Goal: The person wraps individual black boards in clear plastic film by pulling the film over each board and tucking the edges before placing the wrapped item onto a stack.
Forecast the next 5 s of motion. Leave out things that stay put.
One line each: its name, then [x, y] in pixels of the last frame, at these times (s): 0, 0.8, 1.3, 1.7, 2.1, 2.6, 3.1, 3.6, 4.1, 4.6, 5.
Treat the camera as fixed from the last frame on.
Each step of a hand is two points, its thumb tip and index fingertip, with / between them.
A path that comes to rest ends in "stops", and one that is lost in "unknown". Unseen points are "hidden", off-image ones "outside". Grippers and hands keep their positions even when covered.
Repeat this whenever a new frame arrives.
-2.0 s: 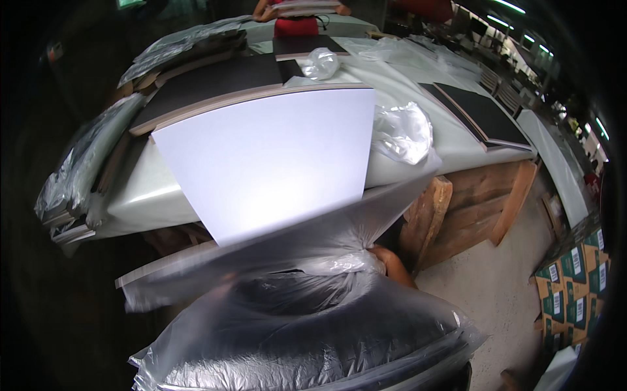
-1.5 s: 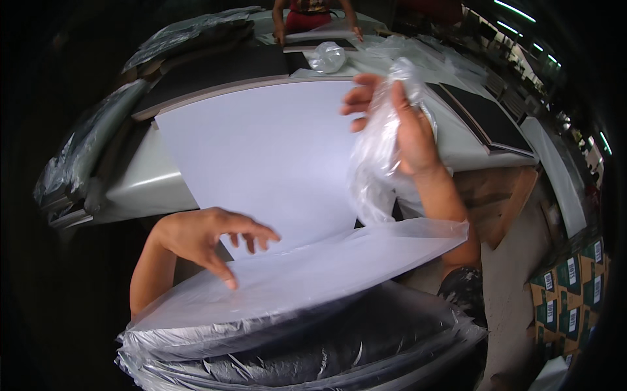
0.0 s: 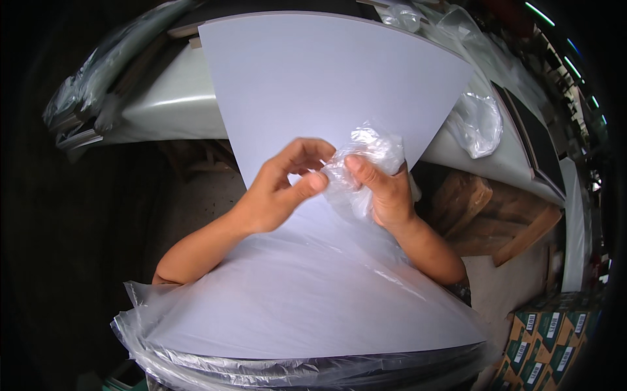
bunch of clear plastic bags: [364, 171] [377, 179] [338, 173] [326, 176] [332, 173] [355, 165] [373, 99] [387, 185] [376, 229] [463, 195] [438, 168]
black and white board: [318, 103] [318, 103] [318, 103] [318, 103] [318, 103] [318, 103] [318, 103] [363, 191] [314, 119] [310, 212] [327, 286]
left hand: [323, 163]/[325, 171] [346, 221]/[326, 231] [196, 105]/[233, 101] [193, 114]/[215, 117] [209, 119]/[232, 120] [182, 176]/[219, 150] [191, 55]/[193, 39] [133, 162]/[140, 156] [225, 196]/[232, 196] [231, 163]/[235, 163] [335, 230]/[344, 158]
right hand: [355, 162]/[355, 168] [379, 175]/[384, 175] [444, 179]/[438, 165] [431, 187]/[423, 185] [436, 190]/[416, 181] [469, 154]/[464, 127] [469, 99]/[465, 76] [501, 198]/[499, 175] [392, 220]/[386, 221] [522, 178]/[529, 174] [343, 115]/[306, 124]

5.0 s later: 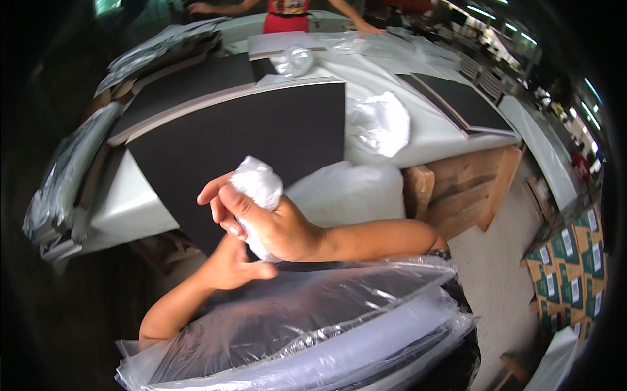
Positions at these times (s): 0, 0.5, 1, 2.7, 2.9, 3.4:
bunch of clear plastic bags: [318, 194] [246, 210] [257, 220] [266, 231] [293, 226] [257, 231]
black and white board: [289, 318] [289, 338] stops
left hand: [273, 271]/[265, 212] [256, 229]/[228, 200] [236, 218]/[234, 223] [189, 218]/[208, 224] [216, 262]/[227, 259] [145, 218]/[165, 215]
right hand: [224, 190]/[209, 204] [247, 203]/[244, 199] [250, 210]/[243, 205] [323, 186]/[316, 187] [350, 162]/[340, 166] [364, 179]/[346, 186]

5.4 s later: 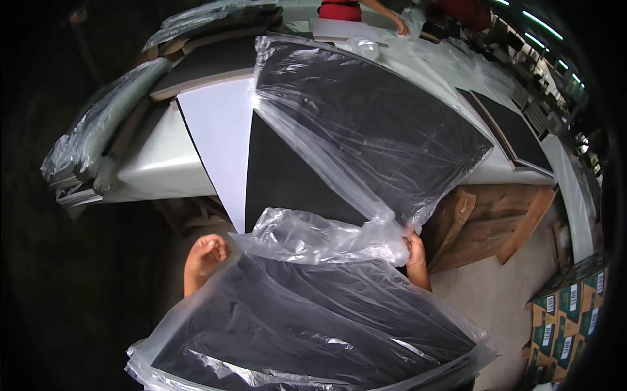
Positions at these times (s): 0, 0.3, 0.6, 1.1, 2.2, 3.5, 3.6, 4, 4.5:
bunch of clear plastic bags: [328, 238] [325, 247] [319, 261] [472, 227] [316, 219] [311, 221] stops
black and white board: [353, 142] [313, 160] [299, 189] [300, 335] stops
left hand: [212, 236]/[226, 232] [204, 152]/[237, 140] [211, 230]/[221, 234] [222, 217]/[220, 222] [277, 195]/[285, 205] [280, 201]/[285, 209] [286, 201]/[287, 208] stops
right hand: [407, 228]/[405, 229] [399, 227]/[395, 231] [389, 236]/[387, 239] [559, 219]/[563, 216] [312, 200]/[302, 200] [310, 196]/[304, 197] [307, 188]/[302, 194] [314, 194]/[305, 196] [316, 198]/[309, 199]

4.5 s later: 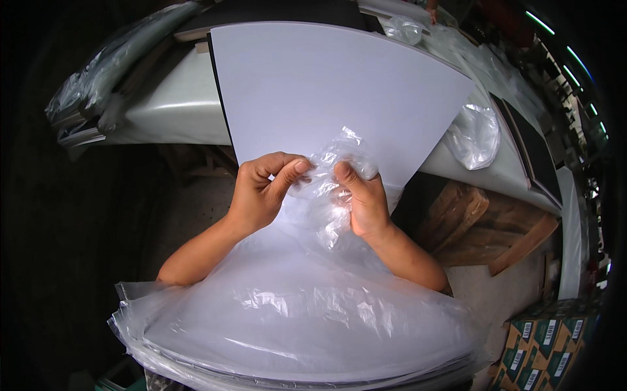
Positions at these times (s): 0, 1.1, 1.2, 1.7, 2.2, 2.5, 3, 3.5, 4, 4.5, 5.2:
bunch of clear plastic bags: [333, 186] [336, 197] [333, 198] [328, 188] [352, 192] [324, 184] [364, 127] [361, 219] [404, 151] [382, 223] [469, 195]
black and white board: [323, 103] [323, 103] [323, 103] [323, 103] [323, 103] [323, 103] [323, 103] [366, 187] [390, 174] [324, 133] [322, 282]
left hand: [307, 166]/[307, 170] [305, 157]/[304, 167] [299, 151]/[300, 165] [224, 116]/[240, 134] [235, 195]/[244, 200] [213, 132]/[236, 137] [177, 98]/[177, 76] [149, 222]/[150, 222] [184, 157]/[179, 164] [221, 182]/[226, 178] [214, 148]/[211, 156]
right hand: [344, 164]/[335, 164] [357, 173]/[348, 168] [357, 175]/[347, 173] [390, 174]/[385, 175] [437, 139]/[429, 142] [430, 172]/[412, 153] [487, 127]/[490, 133] [504, 196]/[514, 188] [487, 132]/[491, 114] [405, 208]/[403, 212] [543, 177]/[541, 164]

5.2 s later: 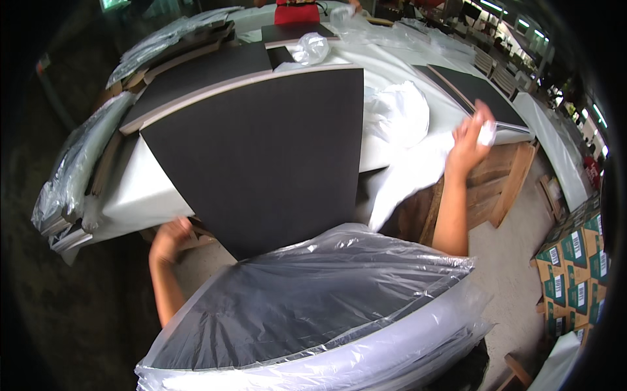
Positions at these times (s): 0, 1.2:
bunch of clear plastic bags: [416, 171] [292, 169]
left hand: [186, 221]/[186, 228] [251, 214]/[242, 167]
right hand: [479, 115]/[472, 105] [285, 127]/[282, 128]

